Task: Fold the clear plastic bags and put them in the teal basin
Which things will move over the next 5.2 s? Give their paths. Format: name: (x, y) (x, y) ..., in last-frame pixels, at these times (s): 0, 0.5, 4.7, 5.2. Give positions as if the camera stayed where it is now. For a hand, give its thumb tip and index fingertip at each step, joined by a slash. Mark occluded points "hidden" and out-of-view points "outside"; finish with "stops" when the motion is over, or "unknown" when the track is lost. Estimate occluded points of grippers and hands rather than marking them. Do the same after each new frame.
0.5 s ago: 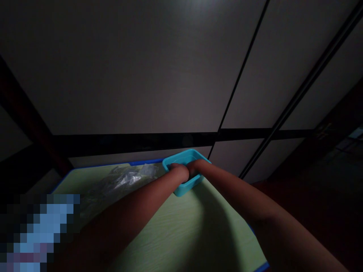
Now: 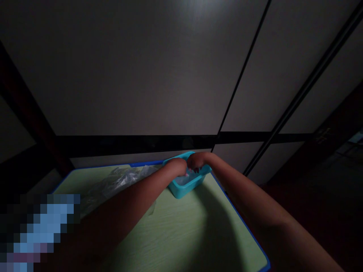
right hand: (191, 173)/(190, 173) (186, 166)/(190, 169) (194, 176)/(189, 173) (194, 160)/(193, 160)

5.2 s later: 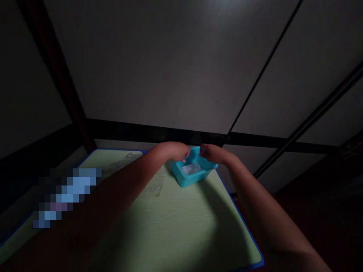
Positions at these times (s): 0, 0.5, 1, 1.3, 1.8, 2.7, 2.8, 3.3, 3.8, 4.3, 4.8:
large clear plastic bag with handles: (153, 184) (145, 190) (141, 187) (143, 188) (143, 186) (143, 212) (143, 208) (146, 203) (148, 206) (147, 208) (145, 208)
left hand: (183, 162)/(187, 159) (141, 211)/(143, 200) (140, 209)/(147, 198) (139, 206)/(146, 193) (129, 189)/(135, 192) (127, 217)/(134, 210) (126, 213)/(129, 210) (127, 198)/(125, 199) (135, 203)/(137, 191) (145, 217)/(150, 197) (144, 239)/(148, 217)
right hand: (201, 155)/(200, 155) (159, 204)/(160, 197) (155, 191)/(153, 187) (157, 189)/(154, 187) (155, 194)/(153, 183) (163, 178)/(164, 184) (162, 180)/(165, 186) (167, 185)/(168, 192) (173, 192)/(176, 193) (162, 195)/(167, 191) (159, 201)/(167, 195)

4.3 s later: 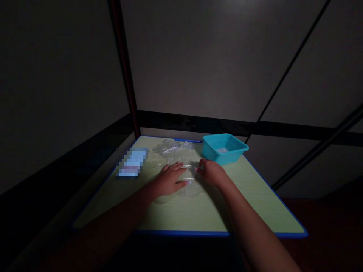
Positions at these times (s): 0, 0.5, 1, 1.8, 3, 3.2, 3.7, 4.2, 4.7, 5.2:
large clear plastic bag with handles: (185, 179) (184, 179) (184, 176) (181, 170) (184, 173) (183, 172) (184, 165) stops
left hand: (187, 183)/(188, 170) (189, 195)/(190, 181) (187, 196)/(183, 186) (190, 198)/(193, 184) (182, 165)/(180, 169) (182, 164)/(180, 169) (180, 167)/(178, 169) (178, 159)/(177, 162) (176, 155)/(175, 161) (176, 157)/(176, 160)
right hand: (198, 169)/(201, 167) (195, 174)/(200, 172) (194, 172)/(201, 170) (196, 172)/(201, 171) (192, 189)/(191, 176) (188, 186)/(188, 180) (194, 165)/(195, 167) (195, 164)/(195, 166) (194, 163)/(195, 166) (191, 172)/(192, 174)

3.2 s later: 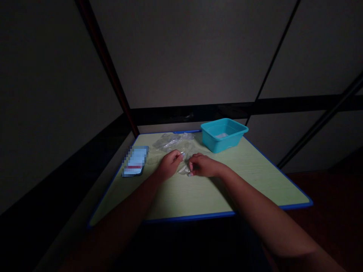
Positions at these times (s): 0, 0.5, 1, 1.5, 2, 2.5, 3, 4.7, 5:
large clear plastic bag with handles: (184, 163) (184, 156) (185, 156) (184, 155) (182, 157) (184, 159) (179, 152) (181, 156) (181, 155)
left hand: (183, 155)/(181, 160) (180, 158)/(179, 160) (177, 151)/(178, 154) (174, 148)/(175, 153) (175, 149)/(176, 152) (179, 152)/(183, 156) (165, 143)/(170, 149) (177, 155)/(184, 161) (182, 157)/(186, 160)
right hand: (192, 175)/(191, 170) (194, 154)/(196, 157) (195, 153)/(196, 156) (195, 153)/(196, 156) (193, 161)/(194, 164) (193, 162)/(194, 164) (193, 153)/(195, 158) stops

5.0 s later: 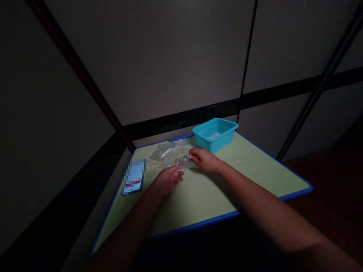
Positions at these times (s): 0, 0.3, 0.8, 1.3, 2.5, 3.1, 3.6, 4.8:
large clear plastic bag with handles: (178, 163) (178, 165) (180, 173) (177, 171) (176, 171) (175, 173) (175, 171) (178, 177)
left hand: (179, 165)/(184, 167) (180, 167)/(182, 169) (175, 166)/(179, 178) (169, 160)/(168, 160) (216, 201)/(209, 168) (208, 187)/(199, 166) (202, 184)/(192, 167) (198, 197)/(184, 166)
right hand: (189, 158)/(192, 162) (189, 161)/(193, 166) (189, 175)/(192, 177) (189, 173)/(186, 164) (196, 183)/(187, 161) (195, 186)/(186, 161) (195, 186)/(186, 162) (201, 200)/(185, 164)

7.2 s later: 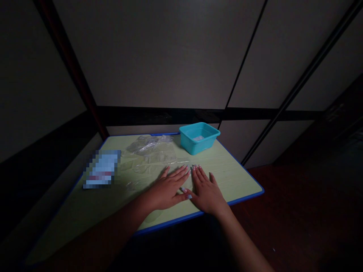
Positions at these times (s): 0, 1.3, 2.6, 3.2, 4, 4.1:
left hand: (191, 196)/(192, 173) (181, 191)/(183, 173) (171, 194)/(168, 165) (169, 202)/(168, 166) unknown
right hand: (186, 188)/(193, 169) (193, 184)/(193, 168) (189, 189)/(187, 171) (185, 194)/(181, 177) (187, 203)/(184, 180) (184, 214)/(179, 188)

